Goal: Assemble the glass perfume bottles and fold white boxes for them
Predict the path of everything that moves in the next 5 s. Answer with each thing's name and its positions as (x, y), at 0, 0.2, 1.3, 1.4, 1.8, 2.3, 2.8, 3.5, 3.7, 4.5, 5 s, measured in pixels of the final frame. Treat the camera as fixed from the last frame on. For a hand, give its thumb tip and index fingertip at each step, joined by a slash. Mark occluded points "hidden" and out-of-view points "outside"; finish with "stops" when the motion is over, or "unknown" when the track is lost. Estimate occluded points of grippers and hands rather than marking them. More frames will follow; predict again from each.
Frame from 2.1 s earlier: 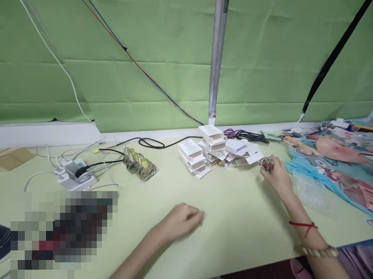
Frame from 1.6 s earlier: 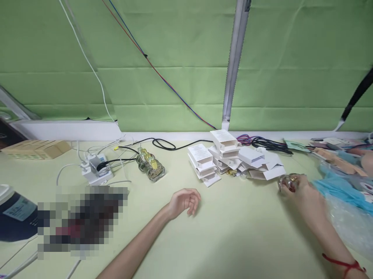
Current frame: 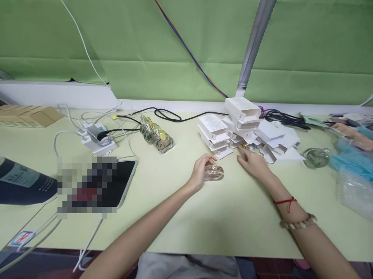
small gold spray nozzle: (239, 147) (240, 148) (219, 168) (220, 168) (220, 168) (221, 167) (220, 170) stops
left hand: (209, 157)/(215, 162) (209, 157)/(214, 160) (215, 164)/(213, 173) (215, 164)/(212, 173) (215, 164)/(213, 173) (215, 165)/(218, 174) stops
right hand: (239, 157)/(238, 147) (239, 157)/(240, 146) (219, 169)/(215, 167) (219, 170)/(216, 168) (218, 171)/(219, 169) (217, 172)/(224, 169) (219, 173)/(215, 166) (219, 174)/(214, 167) (219, 174)/(214, 168) (224, 167)/(223, 150) (242, 156)/(242, 145)

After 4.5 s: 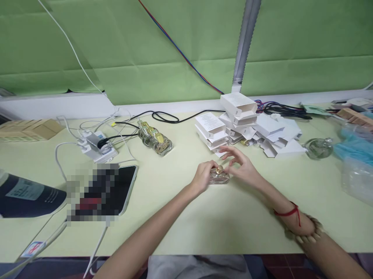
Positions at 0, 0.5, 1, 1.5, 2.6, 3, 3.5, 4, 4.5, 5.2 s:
small gold spray nozzle: (219, 170) (220, 169) (219, 169) hidden hidden hidden (241, 161) (224, 160) (219, 170) (220, 169)
gold perfume cap: (245, 142) (241, 143) (237, 153) (221, 164) (228, 148) (248, 150) (249, 151) stops
right hand: (223, 166)/(221, 148) (242, 152)/(242, 141) (235, 155)/(235, 151) (221, 165)/(217, 159) (230, 146)/(227, 149) (246, 151)/(248, 147) (243, 161)/(246, 158) (226, 160)/(223, 160) (221, 173)/(218, 166) (219, 172)/(214, 165)

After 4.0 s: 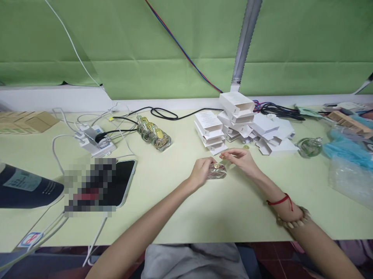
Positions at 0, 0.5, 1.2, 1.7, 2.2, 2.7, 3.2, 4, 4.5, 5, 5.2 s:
pink glass perfume bottle: (217, 172) (217, 172) (217, 173) (216, 172) (217, 172) (217, 172) (217, 172) (217, 172) (217, 172) (212, 168) (210, 166)
small gold spray nozzle: (221, 156) (216, 165) (217, 164) (217, 163) (217, 163) (217, 163) (217, 163) (217, 164) hidden hidden hidden
gold perfume cap: (246, 147) (246, 147) (246, 147) (246, 147) (246, 147) (246, 147) (246, 147) (246, 147) (218, 162) (216, 164) (211, 162)
right hand: (223, 156)/(220, 156) (218, 168)/(215, 161) (216, 166)/(212, 160) (216, 166)/(213, 162) (217, 166)/(212, 160) (217, 167)/(212, 160) (219, 168)/(213, 160) (244, 148)/(242, 143) (222, 160)/(217, 154) (215, 170)/(211, 164) (210, 176)/(204, 159)

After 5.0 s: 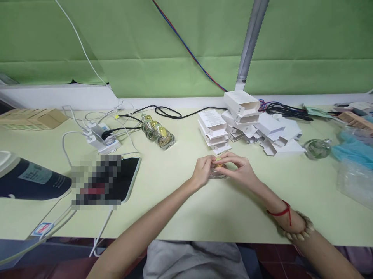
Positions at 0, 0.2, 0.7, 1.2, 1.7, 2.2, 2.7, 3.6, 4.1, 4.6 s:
pink glass perfume bottle: (215, 167) (213, 165) (175, 143) (167, 140) (168, 145) stops
pale green glass perfume bottle: (318, 148) (318, 148) (318, 148) (318, 148) (318, 147) (318, 147) (244, 138) (221, 162) stops
gold perfume cap: (219, 163) (214, 160) (174, 138) (164, 133) stops
small silver spray nozzle: hidden hidden hidden hidden hidden hidden hidden hidden (240, 149) (232, 144)
right hand: (217, 169)/(214, 163) (213, 175)/(207, 158) (212, 175)/(210, 160) (225, 157)/(221, 154) (307, 143)/(315, 128) (299, 150)/(305, 139) (249, 145)/(240, 140) (244, 150)/(242, 141) (241, 150)/(240, 149) (233, 147)/(232, 140)

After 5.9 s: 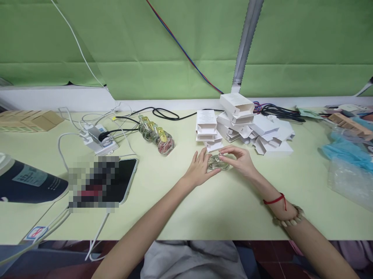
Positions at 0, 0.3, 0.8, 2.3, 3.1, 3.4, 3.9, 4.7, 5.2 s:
pale green glass perfume bottle: (218, 163) (218, 162) (218, 162) (220, 163) (213, 162) (209, 161) (176, 147) stops
small silver spray nozzle: (221, 157) (221, 156) (221, 156) (222, 156) (217, 156) (212, 155) (174, 140) (172, 136) (172, 136)
right hand: (220, 158)/(221, 155) (220, 158)/(221, 155) (223, 155)/(223, 139) (225, 156)/(221, 153) (219, 158)/(217, 151) (218, 161)/(216, 151) (217, 166)/(212, 153) (254, 144)/(256, 139) (254, 141)/(260, 135)

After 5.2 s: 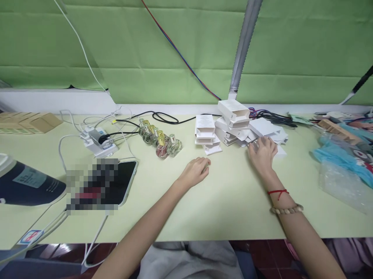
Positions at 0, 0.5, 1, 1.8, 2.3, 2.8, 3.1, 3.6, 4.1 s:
white folding paper box: (262, 129) (239, 135) (205, 152) (209, 160) (210, 160) (213, 165) (214, 168) (214, 170) (209, 172)
left hand: (207, 168)/(209, 165) (209, 163)/(209, 164) (192, 145)/(202, 145) (207, 154)/(211, 150) (205, 154)/(210, 160) (207, 158)/(201, 142) (205, 159)/(203, 145) (209, 164)/(209, 150) (200, 158)/(202, 152)
right hand: (251, 144)/(256, 139) (231, 155)/(223, 153) (211, 174)/(207, 174) (210, 165)/(217, 143) (210, 168)/(217, 143) (213, 164)/(219, 144) (221, 154)/(221, 151) (222, 148)/(221, 153) (211, 152)/(214, 145)

